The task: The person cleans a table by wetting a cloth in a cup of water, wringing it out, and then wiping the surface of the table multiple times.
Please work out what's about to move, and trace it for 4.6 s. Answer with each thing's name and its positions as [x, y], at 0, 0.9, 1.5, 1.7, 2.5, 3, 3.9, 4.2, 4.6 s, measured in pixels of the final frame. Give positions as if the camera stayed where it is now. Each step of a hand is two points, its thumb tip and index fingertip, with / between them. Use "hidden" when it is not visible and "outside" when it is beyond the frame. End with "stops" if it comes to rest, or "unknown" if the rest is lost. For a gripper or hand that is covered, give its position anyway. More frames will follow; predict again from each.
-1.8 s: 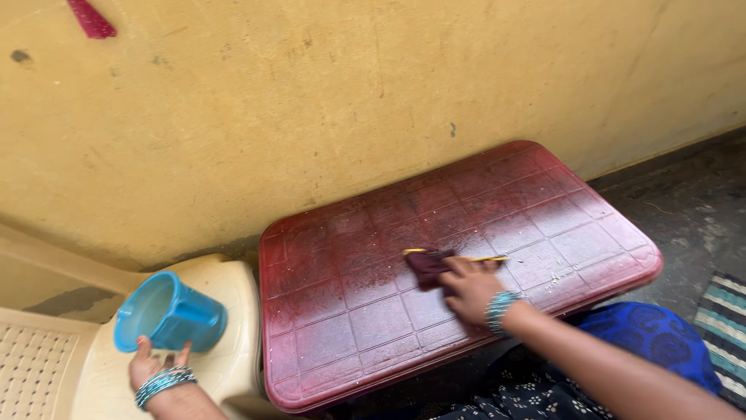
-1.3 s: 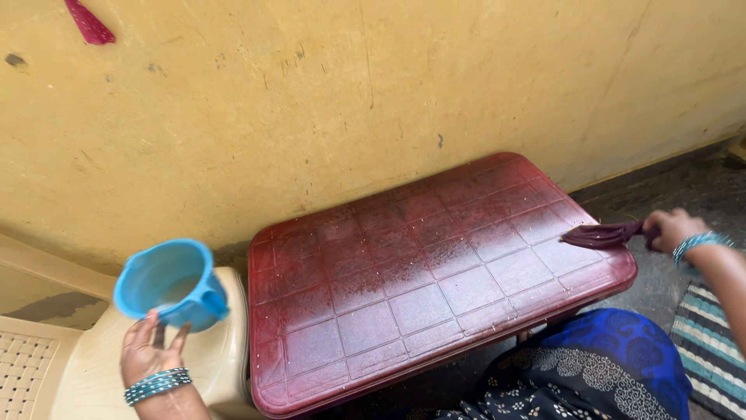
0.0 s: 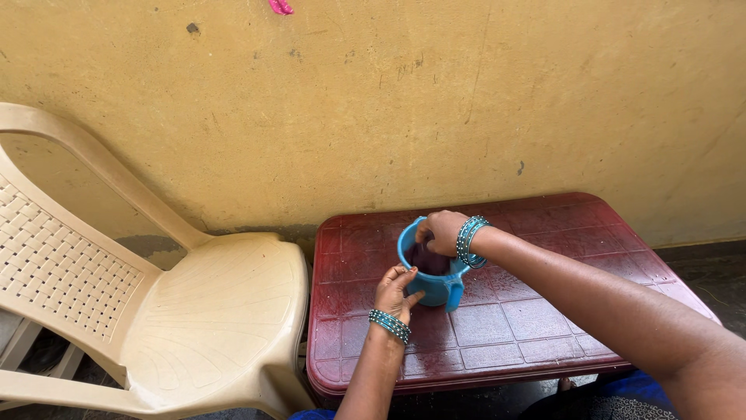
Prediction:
blue plastic mug: [431, 268] [588, 246] stops
maroon cloth with yellow trim: [428, 255] [462, 267] hidden hidden [540, 209] [575, 192] [560, 217] [540, 210] [543, 216]
left hand: [414, 269]/[408, 271] [427, 264]/[425, 257] [457, 277]/[456, 268] [460, 278]/[457, 273] [529, 162]/[533, 162] [572, 129]/[576, 133] [546, 251]/[522, 195] [521, 215]/[494, 175] [526, 218]/[514, 165]
right hand: [432, 247]/[421, 239] [473, 254]/[465, 253] [500, 288]/[495, 262] [501, 287]/[505, 268] [582, 234]/[576, 222] [550, 240]/[570, 202] [586, 212]/[596, 200] [569, 233]/[575, 213] [570, 224]/[580, 195]

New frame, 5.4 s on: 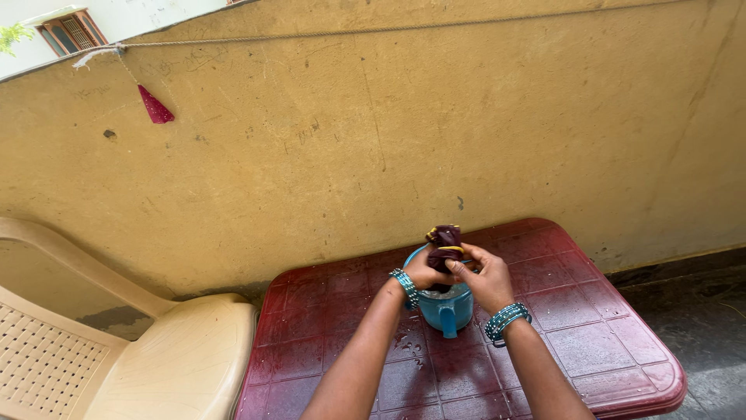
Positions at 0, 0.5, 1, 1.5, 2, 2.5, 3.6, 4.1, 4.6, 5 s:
maroon cloth with yellow trim: [444, 250] [444, 260] [452, 254] [422, 272] [441, 261] [445, 245] [410, 278] [436, 255] [441, 254] [426, 245]
left hand: [457, 283]/[458, 252] [445, 287]/[457, 263] [438, 265]/[449, 239] [444, 275]/[436, 276] [434, 267]/[435, 256] [425, 248]/[433, 230] [429, 282]/[413, 285] [429, 255]/[429, 247] [436, 249]/[441, 241] [428, 254]/[425, 256]
right hand: [451, 261]/[459, 243] [452, 284]/[445, 237] [448, 272]/[462, 258] [448, 265]/[429, 238] [453, 265]/[450, 252] [443, 267]/[451, 236] [430, 281]/[415, 241] [442, 257]/[444, 250] [440, 270]/[446, 254] [435, 253]/[430, 221]

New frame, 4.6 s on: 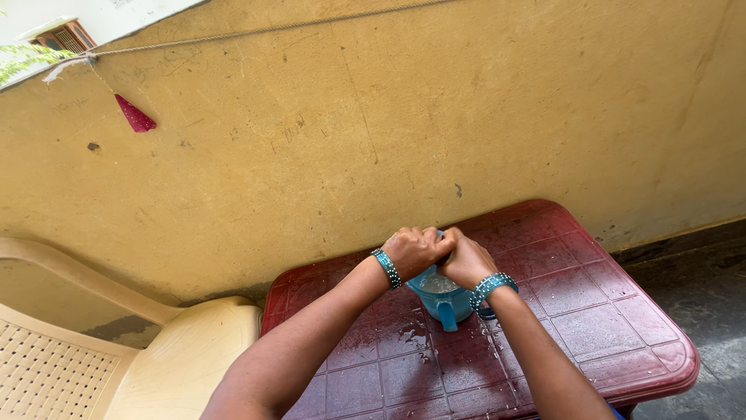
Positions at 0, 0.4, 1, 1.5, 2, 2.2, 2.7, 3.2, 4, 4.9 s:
blue plastic mug: [443, 293] [443, 293] [443, 293] [443, 293] [443, 293] [443, 293] [443, 293] [443, 293] [443, 293] [430, 281]
maroon cloth with yellow trim: [442, 250] [423, 242] [433, 252] [438, 253] [425, 226] [418, 237] [439, 253] [442, 245] [387, 245] [386, 283]
left hand: [437, 245]/[441, 236] [428, 251]/[425, 254] [425, 270]/[424, 257] [428, 250]/[441, 236] [421, 231]/[421, 225] [427, 243]/[422, 251] [433, 268]/[433, 258] [435, 238]/[438, 231] [394, 259]/[367, 240] [374, 334]/[372, 319]
right hand: [441, 267]/[447, 249] [433, 250]/[425, 218] [439, 253]/[437, 234] [430, 272]/[433, 245] [451, 247]/[454, 208] [433, 259]/[455, 222] [446, 252]/[446, 242] [430, 262]/[432, 238] [465, 236]/[468, 220] [471, 280]/[470, 275]

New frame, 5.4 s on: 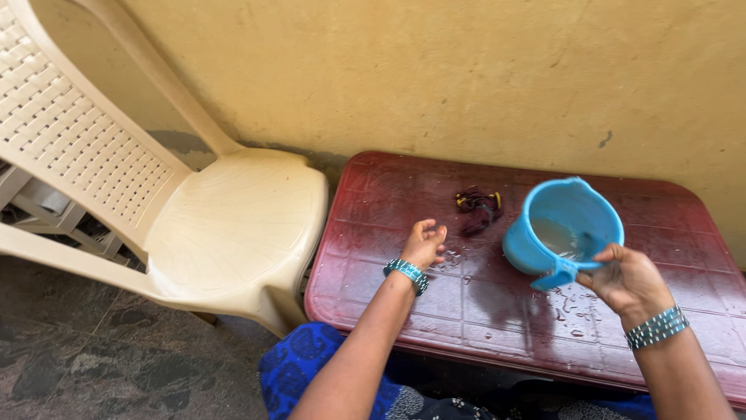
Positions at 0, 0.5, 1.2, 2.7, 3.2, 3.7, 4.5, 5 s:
blue plastic mug: [562, 233] [327, 167] [250, 195] stops
maroon cloth with yellow trim: [478, 209] [478, 209] [478, 209] [441, 193] [440, 207] [469, 231] [537, 233] [665, 262]
left hand: [444, 229]/[433, 222] [314, 187]/[313, 181] [247, 194]/[197, 213] [427, 217]/[405, 193] [383, 190]/[385, 173] [361, 189]/[367, 193] [445, 259]/[443, 224] [435, 268]/[431, 234]
right hand: [595, 251]/[587, 238] [364, 174]/[370, 163] [330, 202]/[334, 185] [462, 178]/[467, 166] [482, 211]/[467, 195] [545, 228]/[533, 219] [580, 241]/[585, 230] [624, 289]/[658, 295]

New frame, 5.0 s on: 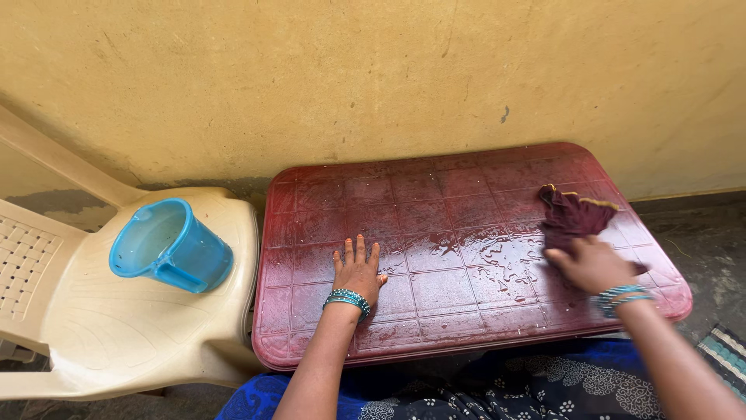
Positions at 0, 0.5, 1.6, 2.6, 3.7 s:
maroon cloth with yellow trim: [575, 222] [424, 267] [326, 189] [542, 245] [544, 243]
left hand: [387, 276]/[376, 243] [375, 292]/[383, 252] [310, 245]/[300, 218] [387, 289]/[380, 255] [516, 199]/[521, 183]
right hand: [550, 253]/[576, 252] [390, 291]/[398, 277] [320, 202]/[323, 179] [561, 272]/[556, 247] [566, 225]/[571, 209]

